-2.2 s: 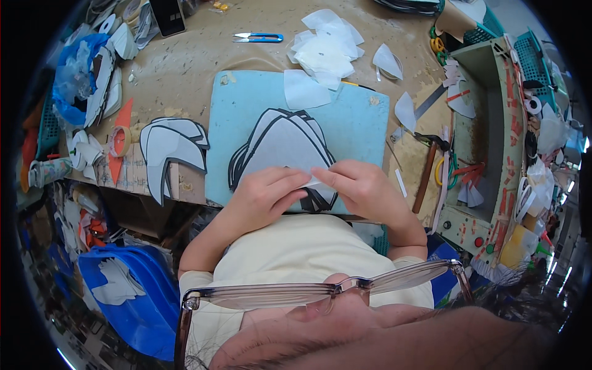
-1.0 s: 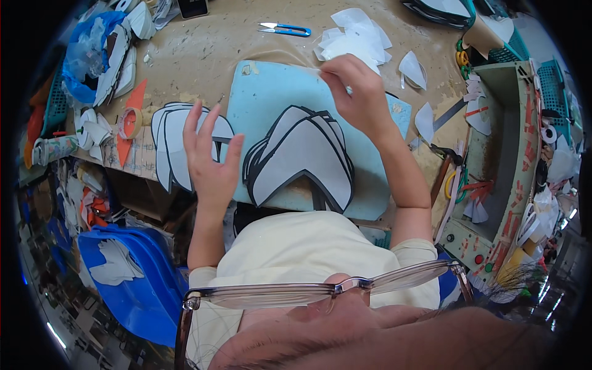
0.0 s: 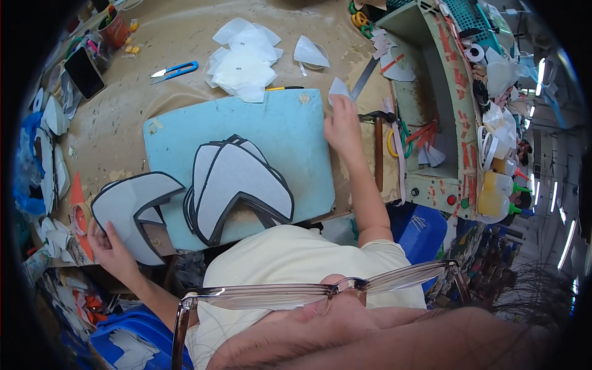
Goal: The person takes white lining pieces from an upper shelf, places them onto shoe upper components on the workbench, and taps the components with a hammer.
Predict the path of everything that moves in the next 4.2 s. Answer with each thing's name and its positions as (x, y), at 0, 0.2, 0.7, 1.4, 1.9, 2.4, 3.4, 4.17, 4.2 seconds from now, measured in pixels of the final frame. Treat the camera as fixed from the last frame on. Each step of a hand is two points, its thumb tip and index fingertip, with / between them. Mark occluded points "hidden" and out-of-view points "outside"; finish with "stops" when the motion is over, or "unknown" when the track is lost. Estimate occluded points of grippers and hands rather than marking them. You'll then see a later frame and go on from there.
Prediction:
grey V-shaped shoe upper with black edge: (238, 176) (238, 176) (238, 176) (238, 176) (232, 187) (207, 219) (123, 212) hidden hidden
grey V-shaped shoe upper with black edge: hidden hidden hidden hidden hidden (230, 160) (230, 160) (130, 205) (120, 206)
white translucent lining piece: (339, 90) (340, 92) (239, 178) (231, 168) (230, 181) (198, 218) (114, 210) hidden hidden
white translucent lining piece: (310, 52) (310, 52) (310, 52) (310, 52) (310, 52) (310, 52) (240, 179) (119, 203) (110, 206)
left hand: (106, 224)/(96, 219) (138, 203)/(123, 191) (225, 190)/(226, 171) (224, 193)/(222, 182) (194, 272)/(188, 267) (182, 231)/(174, 212) (231, 191)/(224, 165) (125, 220)/(122, 210) (105, 225)/(103, 217)
right hand: (331, 106)/(332, 103) (349, 101)/(349, 99) (266, 173)/(269, 171) (252, 157)/(260, 156) (252, 168)/(262, 168) (225, 208)/(238, 198) (263, 189)/(269, 185) (266, 110)/(273, 109) (273, 85)/(279, 86)

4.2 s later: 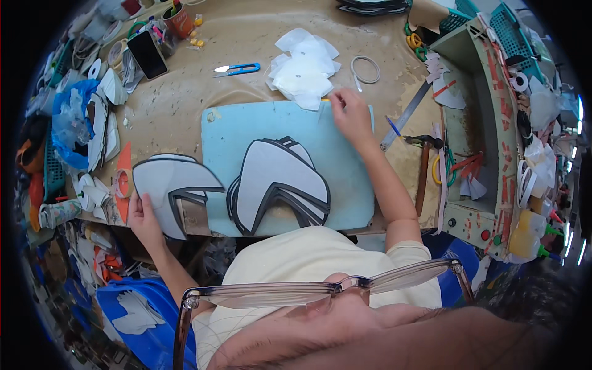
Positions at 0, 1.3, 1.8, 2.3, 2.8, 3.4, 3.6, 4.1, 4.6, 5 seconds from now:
bunch of white lining pieces: (302, 68) (355, 105) (313, 76) (253, 53) (176, 97) (234, 71) (308, 58) stops
small bunch of white lining pieces: hidden hidden hidden hidden (346, 55) (351, 74) stops
left hand: (146, 194)/(145, 186) (137, 184)/(138, 175) (301, 74)/(295, 59) (201, 78)/(193, 69) (123, 124)/(113, 113) (207, 95)/(190, 81) (124, 139)/(117, 126) (243, 101)/(216, 78) (244, 78)/(228, 64) (286, 82)/(275, 83)
right hand: (329, 96)/(335, 97) (395, 76)/(383, 75) (362, 109)/(344, 103) (321, 42)/(303, 44) (375, 52)/(370, 50) (289, 57)/(280, 63) (331, 38)/(323, 45) (282, 109)/(282, 106) (356, 158)/(343, 153) (366, 150)/(362, 141)

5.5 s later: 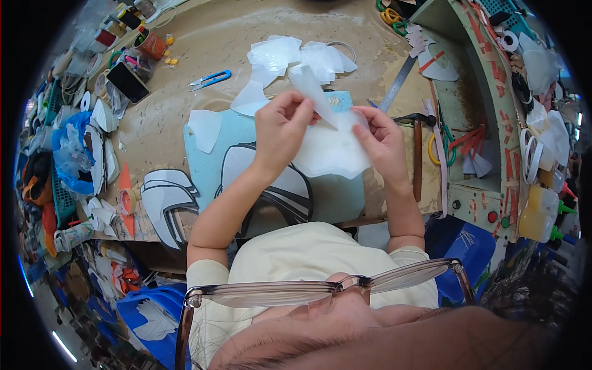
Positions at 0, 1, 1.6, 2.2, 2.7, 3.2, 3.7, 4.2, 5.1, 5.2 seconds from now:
grey V-shaped shoe upper with black edge: (248, 168) (248, 168) (248, 168) (248, 168) (248, 168) (248, 168) (248, 168) (248, 168) (236, 180) (215, 187)
white translucent lining piece: hidden hidden hidden hidden hidden hidden (226, 100) (162, 120) stops
white lining piece with small dark mark: hidden hidden hidden (305, 132) (297, 113) (296, 135) (277, 130) (253, 167) (236, 173) (210, 181)
left hand: (308, 100)/(312, 106) (326, 136)/(329, 140) (302, 138)/(302, 142) (264, 131)/(270, 136) (281, 147)/(275, 132) (283, 153)/(283, 146) (188, 102)/(188, 106) (250, 190)/(258, 176) (219, 187)/(205, 173) (196, 200)/(197, 193)
right hand: (351, 131)/(349, 113) (351, 168)/(349, 164) (371, 154)/(369, 164) (349, 142)/(336, 137) (323, 139)/(318, 143) (296, 152)/(298, 158) (313, 149)/(315, 153) (268, 186)/(268, 184) (246, 156)/(253, 154) (224, 152)/(231, 150)

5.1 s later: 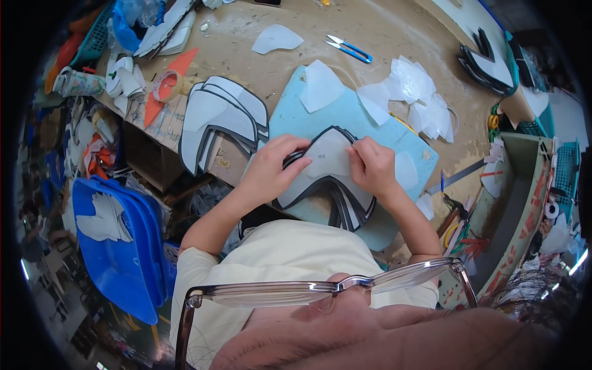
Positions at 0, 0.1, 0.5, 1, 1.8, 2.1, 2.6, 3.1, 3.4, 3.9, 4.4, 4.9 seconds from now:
grey V-shaped shoe upper with black edge: (327, 162) (302, 153) (226, 105) (176, 109) (198, 122) (198, 122) (198, 122) (198, 122) (198, 122) (198, 122) hidden hidden
grey V-shaped shoe upper with black edge: hidden hidden (268, 145) (268, 145) (346, 172) (348, 180) (348, 180) (348, 180) (348, 180) (284, 143) (218, 102) (214, 106)
white translucent lining piece: (320, 85) (320, 85) (304, 122) (284, 170) (411, 187) (343, 166) (332, 163) (317, 166) (325, 164) (281, 128) (217, 93) (212, 97)
white translucent lining piece: (375, 102) (375, 102) (375, 102) (375, 102) (375, 102) (375, 102) (375, 102) (375, 102) (375, 102) (375, 102) (380, 96) (384, 91)
white lining piece with small dark mark: (327, 154) (299, 143) (220, 98) (164, 109) (191, 116) (191, 116) (191, 116) (191, 116) (191, 116) (191, 116) hidden hidden
left hand: (303, 155)/(302, 132) (271, 150)/(273, 142) (207, 114)/(211, 108) (150, 123)/(152, 118) (328, 188)/(335, 162) (329, 174)/(330, 147) (309, 152)/(310, 136) (287, 168)/(287, 162) (305, 168)/(300, 150) (268, 149)/(266, 146) (226, 136)/(191, 103) (267, 122)/(245, 82)
right hand: (348, 147)/(355, 151) (337, 130)/(344, 134) (335, 93)/(337, 75) (296, 179)/(291, 161) (432, 197)/(433, 176) (356, 179)/(357, 178) (350, 169)/(361, 174) (356, 148)/(356, 140) (341, 166)/(349, 173) (347, 178)/(356, 168) (361, 93)/(357, 72) (371, 98)/(376, 93)

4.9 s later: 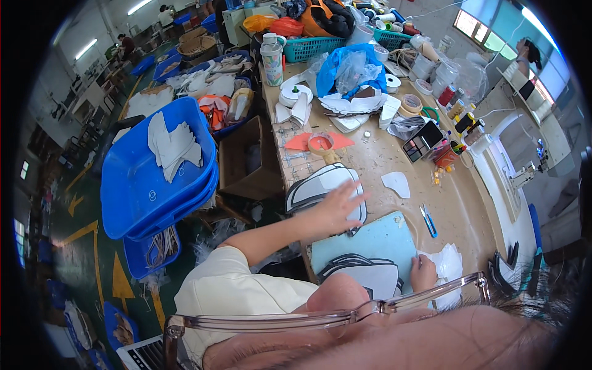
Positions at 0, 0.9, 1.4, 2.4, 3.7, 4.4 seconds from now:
grey V-shaped shoe upper with black edge: (375, 277) (375, 277) (373, 284) (348, 199) hidden hidden
white translucent lining piece: (428, 259) (386, 282) (379, 280) (350, 192) hidden hidden
white translucent lining piece: (408, 317) (408, 317) (408, 317) (365, 289) (324, 179) (324, 179)
white translucent lining piece: (396, 183) (396, 183) (396, 183) (396, 183) (391, 210) (376, 287)
left hand: (356, 226)/(369, 192) (367, 279)/(373, 275) (360, 270)/(365, 262) (362, 286)/(371, 271) (377, 205)/(378, 186) (354, 274)/(362, 262)
right hand: (416, 260)/(421, 259) (385, 297)/(385, 301) (377, 304)/(382, 306) (377, 299)/(378, 302) (386, 215)/(386, 215) (371, 308)/(371, 313)

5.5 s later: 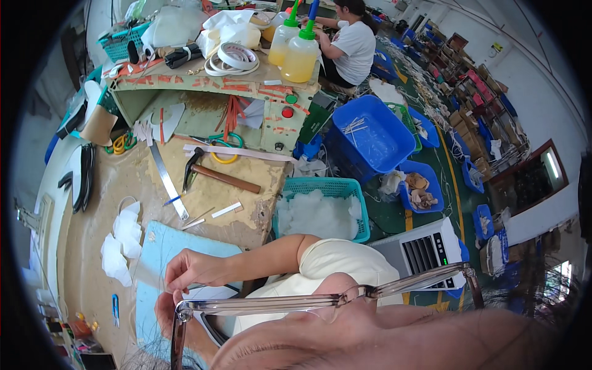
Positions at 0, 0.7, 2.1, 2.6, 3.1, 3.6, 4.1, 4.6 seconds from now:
white translucent lining piece: (153, 276) (147, 288) (157, 247) (167, 278) (192, 336) (194, 339) (190, 342) (202, 340)
left hand: (173, 298)/(167, 295) (132, 316)/(131, 315) (146, 266)/(146, 261) outside/(199, 365) (201, 346)/(193, 345) outside/(236, 369) (202, 352)/(197, 350) outside
right hand: (173, 291)/(172, 292) (166, 265)/(168, 265) (165, 239)/(175, 239) (169, 262)/(171, 265) (198, 331)/(195, 332) (194, 320)/(192, 323) (204, 336)/(200, 342) (201, 321)/(202, 324)

